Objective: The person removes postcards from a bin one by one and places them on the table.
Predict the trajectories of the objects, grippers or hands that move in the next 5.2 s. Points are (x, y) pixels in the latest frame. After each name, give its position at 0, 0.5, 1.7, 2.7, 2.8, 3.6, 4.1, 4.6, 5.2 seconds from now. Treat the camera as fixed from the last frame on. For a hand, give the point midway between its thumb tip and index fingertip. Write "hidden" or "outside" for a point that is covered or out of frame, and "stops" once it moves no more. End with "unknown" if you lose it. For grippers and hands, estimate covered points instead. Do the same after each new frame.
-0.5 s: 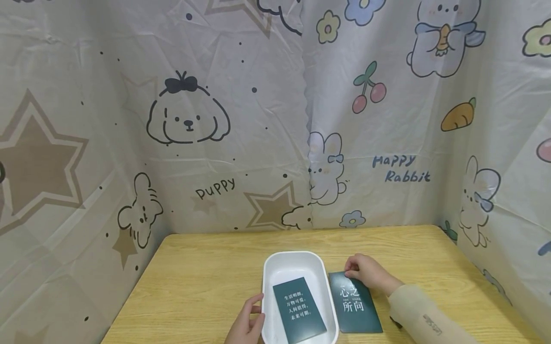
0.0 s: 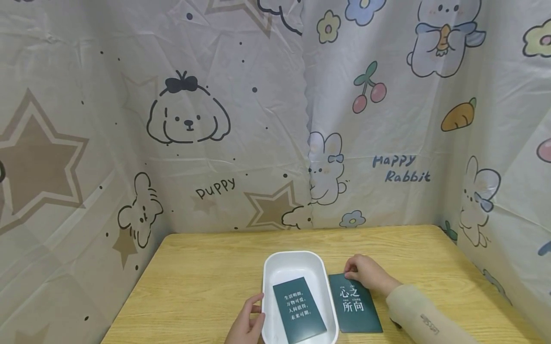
right hand: (336, 271) (336, 271) (327, 262) (291, 286) stops

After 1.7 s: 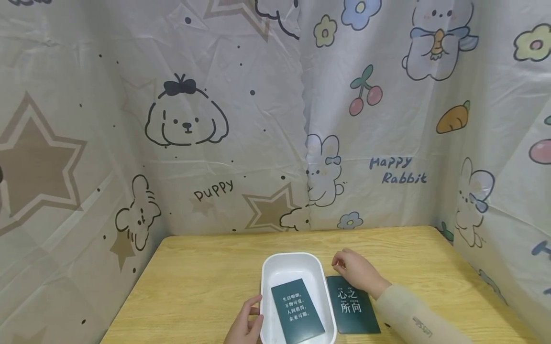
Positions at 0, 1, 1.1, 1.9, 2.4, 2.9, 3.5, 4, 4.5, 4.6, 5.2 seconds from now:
green postcard with four text lines: (297, 311) (297, 311) (297, 311) (297, 311) (297, 309) (297, 309) (297, 308) (296, 304) (295, 296) (297, 293) (327, 277)
right hand: (325, 263) (290, 287) (289, 288) (288, 288) (287, 288) (288, 288) (288, 285) (285, 270) (289, 261) (293, 257) (320, 243)

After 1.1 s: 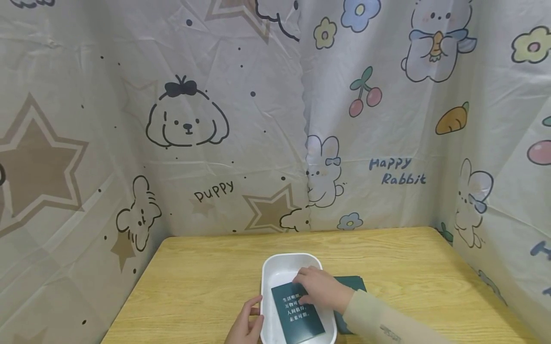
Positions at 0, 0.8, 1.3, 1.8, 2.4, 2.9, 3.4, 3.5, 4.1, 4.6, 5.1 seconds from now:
green postcard with four text lines: (297, 311) (297, 311) (298, 310) (298, 310) (298, 309) (296, 304) (295, 297) (297, 293) (327, 277) (347, 280) (351, 290)
right hand: (289, 288) (288, 289) (288, 288) (288, 288) (288, 285) (285, 271) (290, 261) (293, 258) (320, 244) (338, 248) (341, 258)

